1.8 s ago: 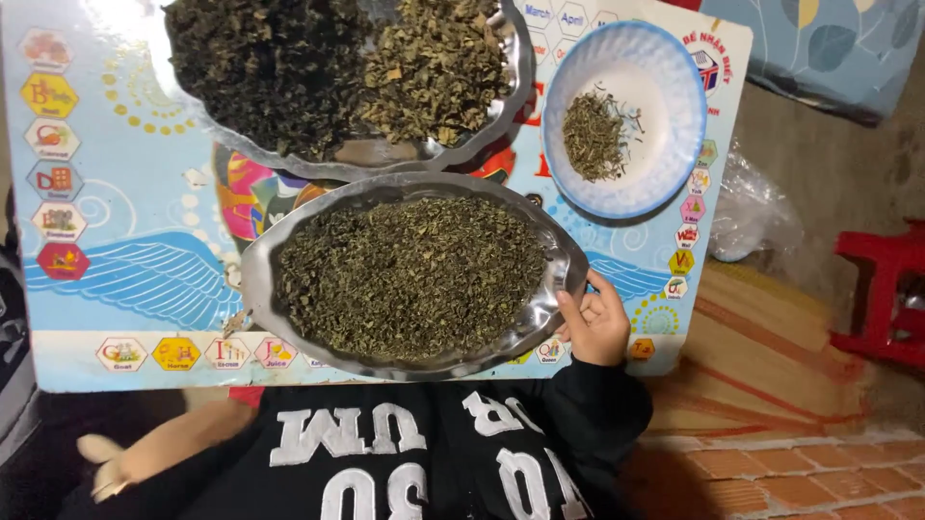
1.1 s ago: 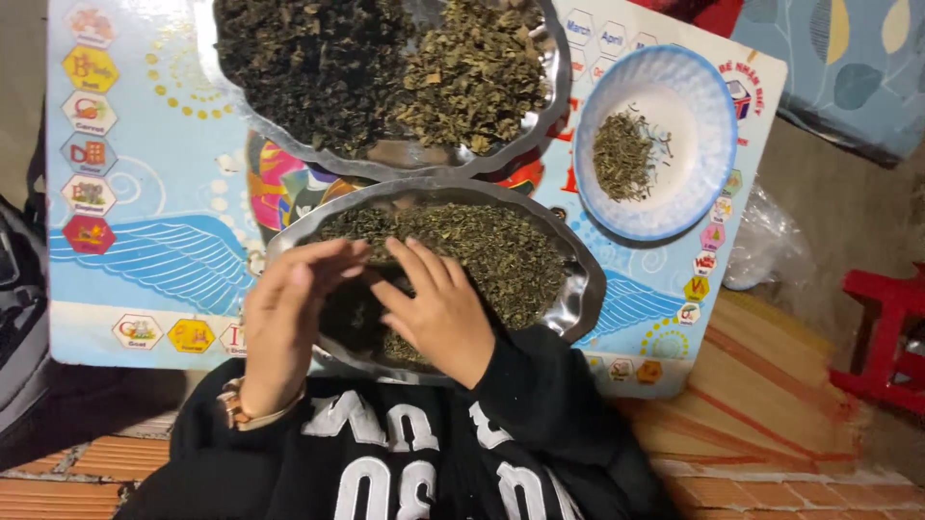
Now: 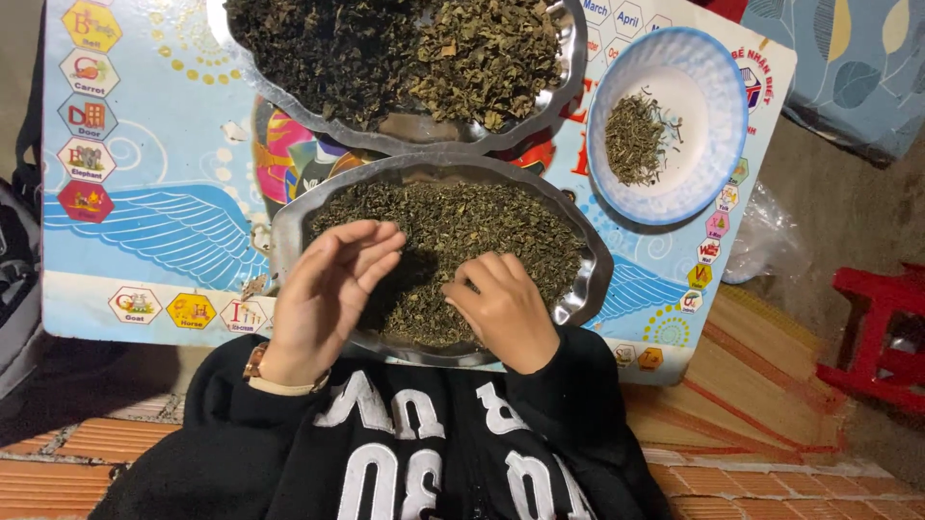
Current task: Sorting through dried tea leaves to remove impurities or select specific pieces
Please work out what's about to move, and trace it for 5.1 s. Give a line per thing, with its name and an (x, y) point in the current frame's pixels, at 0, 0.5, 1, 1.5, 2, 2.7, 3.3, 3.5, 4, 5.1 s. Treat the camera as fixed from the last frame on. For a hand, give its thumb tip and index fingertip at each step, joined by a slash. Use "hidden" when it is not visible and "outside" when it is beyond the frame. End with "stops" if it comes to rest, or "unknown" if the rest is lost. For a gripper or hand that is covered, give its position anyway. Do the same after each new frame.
left hand: (328, 243)/(371, 223) (335, 246)/(373, 227) (304, 245)/(339, 222) (280, 244)/(313, 219) (292, 245)/(326, 222) (306, 246)/(338, 223) (285, 252)/(316, 227) (283, 252)/(315, 227) (290, 254)/(322, 230) (377, 267)/(439, 251)
right hand: (449, 294)/(450, 294) (486, 269)/(476, 266) (452, 256)/(443, 243) (419, 288)/(397, 248) (484, 250)/(467, 245) (445, 274)/(441, 279) (423, 259)/(419, 258) (413, 257)/(414, 255) (443, 247)/(437, 250) (416, 317)/(408, 305)

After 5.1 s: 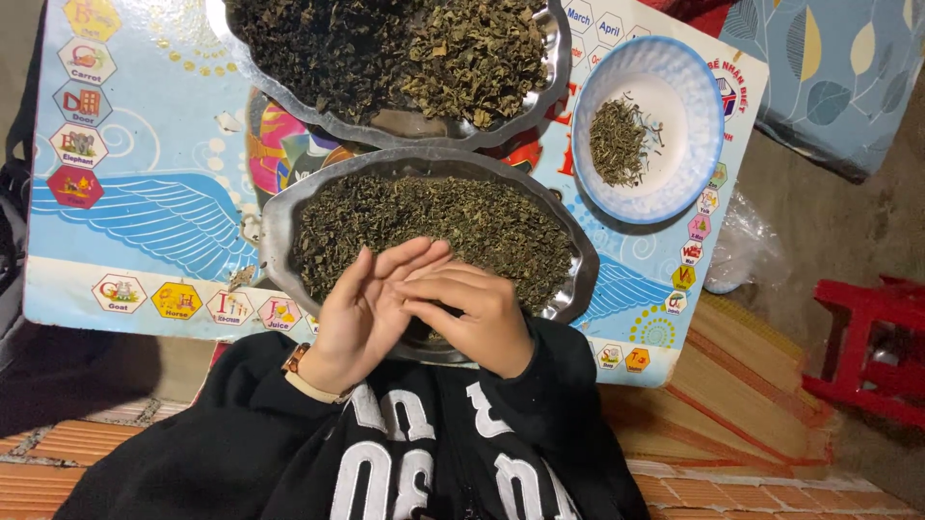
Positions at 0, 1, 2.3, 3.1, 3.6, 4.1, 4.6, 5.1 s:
left hand: (363, 254)/(425, 240) (306, 282)/(292, 223) (221, 244)/(258, 226) (293, 240)/(341, 228) (139, 247)/(162, 243) (155, 240)/(180, 232) (167, 240)/(190, 231) (181, 236)/(204, 232)
right hand: (400, 298)/(393, 285) (414, 291)/(416, 290) (369, 284)/(371, 280) (407, 280)/(406, 278) (369, 299)/(368, 294) (367, 284)/(366, 285) (391, 269)/(395, 260) (366, 304)/(370, 295)

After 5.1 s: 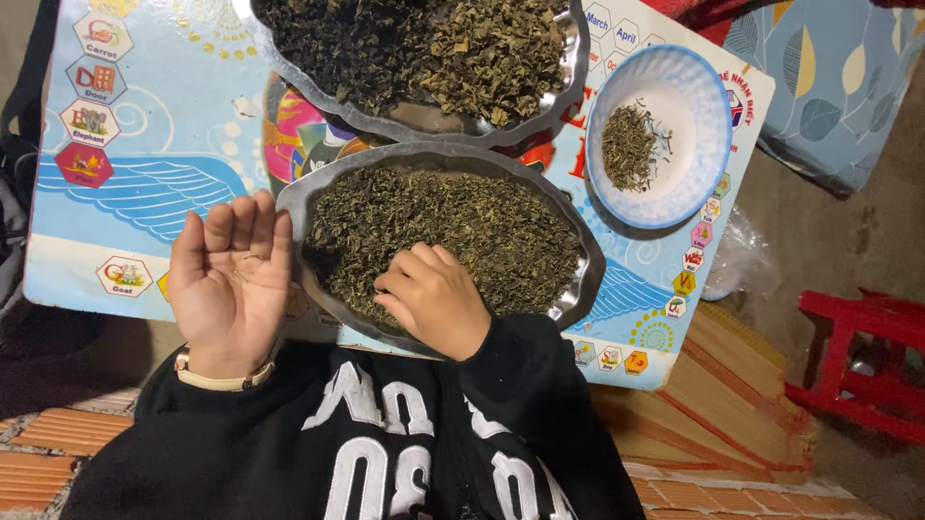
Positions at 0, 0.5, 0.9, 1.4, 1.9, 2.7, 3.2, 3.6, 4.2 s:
small bunch of tea stem bits: (244, 277) (253, 274) (260, 272) (269, 269) (276, 272) (307, 275) (384, 289) (392, 300) (275, 278)
left hand: (197, 219)/(222, 215) (256, 226)/(301, 217) (290, 229)/(333, 220) (227, 224)/(261, 208) (239, 227)/(275, 212) (275, 230)/(316, 221) (373, 243)/(424, 238) (386, 252)/(438, 250) (228, 226)/(269, 207)
right hand: (378, 296)/(383, 287) (406, 274)/(403, 275) (424, 273)/(422, 266) (450, 241)/(442, 234) (435, 261)/(426, 262) (451, 261)/(446, 268) (434, 295)/(425, 295) (419, 306)/(411, 300) (457, 262)/(453, 222)

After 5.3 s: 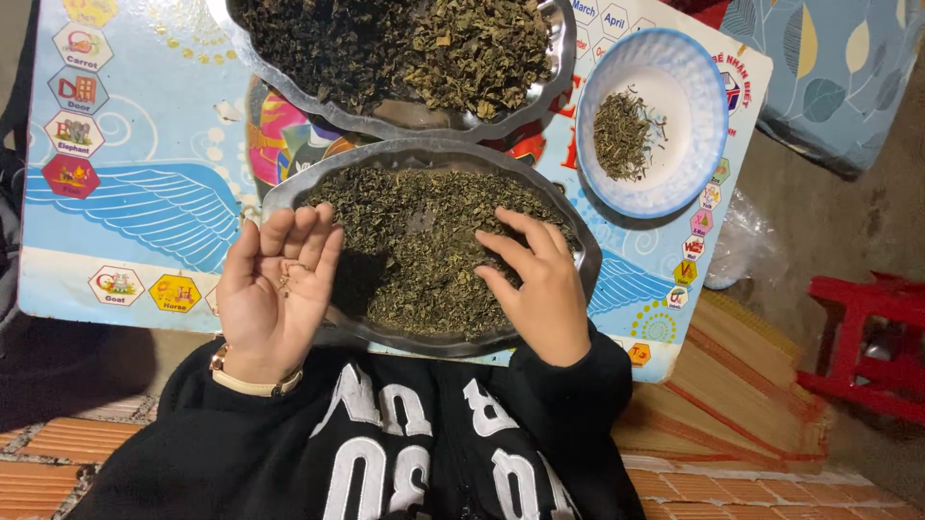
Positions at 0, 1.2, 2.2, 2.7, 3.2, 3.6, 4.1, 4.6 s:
small bunch of tea stem bits: (283, 282) (296, 283) (298, 283) (299, 285) (300, 283) (300, 283) (310, 283) (382, 304)
left hand: (248, 231)/(285, 214) (264, 232)/(302, 219) (268, 233)/(305, 218) (269, 231)/(307, 218) (269, 233)/(308, 220) (270, 233)/(308, 220) (282, 233)/(320, 223) (371, 255)/(420, 253)
right hand: (483, 262)/(480, 234) (426, 275)/(415, 267) (422, 275)/(418, 276) (420, 264)/(416, 265) (436, 258)/(424, 256) (444, 254)/(434, 256) (457, 265)/(445, 261) (408, 316)/(403, 311)

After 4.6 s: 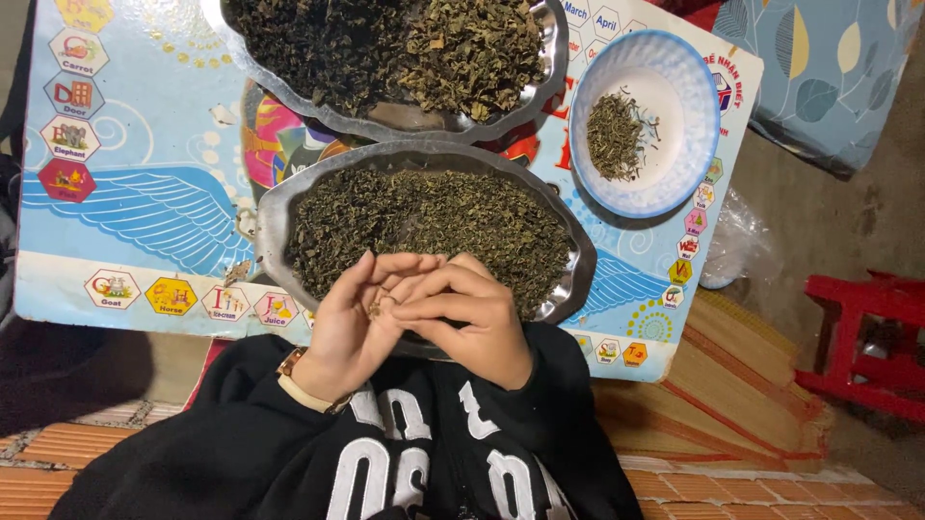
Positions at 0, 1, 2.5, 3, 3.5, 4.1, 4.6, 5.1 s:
small bunch of tea stem bits: (376, 306) hidden (367, 312) (366, 314) (343, 312) (318, 309) (320, 307) (324, 303)
left hand: (365, 257)/(413, 255) (302, 309)/(281, 254) (363, 261)/(410, 240) (362, 264)/(409, 243) (352, 290)/(359, 241) (301, 290)/(313, 254) (293, 263)/(317, 242) (295, 248)/(336, 230)
right hand: (401, 317)/(396, 313) (439, 244)/(432, 241) (407, 316)/(424, 313) (407, 316)/(425, 312) (453, 256)/(449, 251) (388, 267)/(383, 254) (446, 259)/(437, 247) (463, 272)/(457, 259)

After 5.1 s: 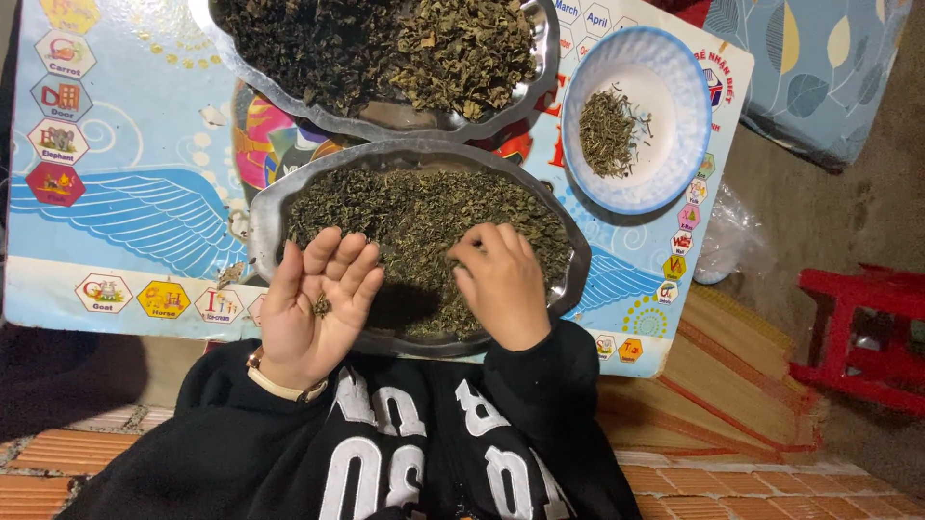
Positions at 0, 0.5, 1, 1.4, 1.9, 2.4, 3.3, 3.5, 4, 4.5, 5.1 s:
small bunch of tea stem bits: (321, 305) (324, 304) (326, 303) (327, 301) (329, 301) (327, 300) (327, 298) (326, 299) (327, 299) (350, 306) (367, 311)
left hand: (291, 250)/(332, 232) (295, 249)/(339, 231) (299, 248)/(341, 233) (300, 248)/(342, 231) (303, 246)/(345, 230) (303, 246)/(342, 230) (302, 245)/(341, 230) (302, 244)/(342, 229) (303, 244)/(342, 229) (332, 247)/(380, 231) (354, 256)/(406, 243)
right hand: (460, 272)/(454, 259) (443, 297)/(414, 246) (416, 297)/(409, 280) (473, 272)/(460, 272) (500, 258)/(489, 251) (494, 255)/(489, 251) (465, 254)/(461, 254) (475, 251)/(469, 245) (468, 253)/(463, 242) (433, 299)/(430, 288) (399, 315)/(391, 300)

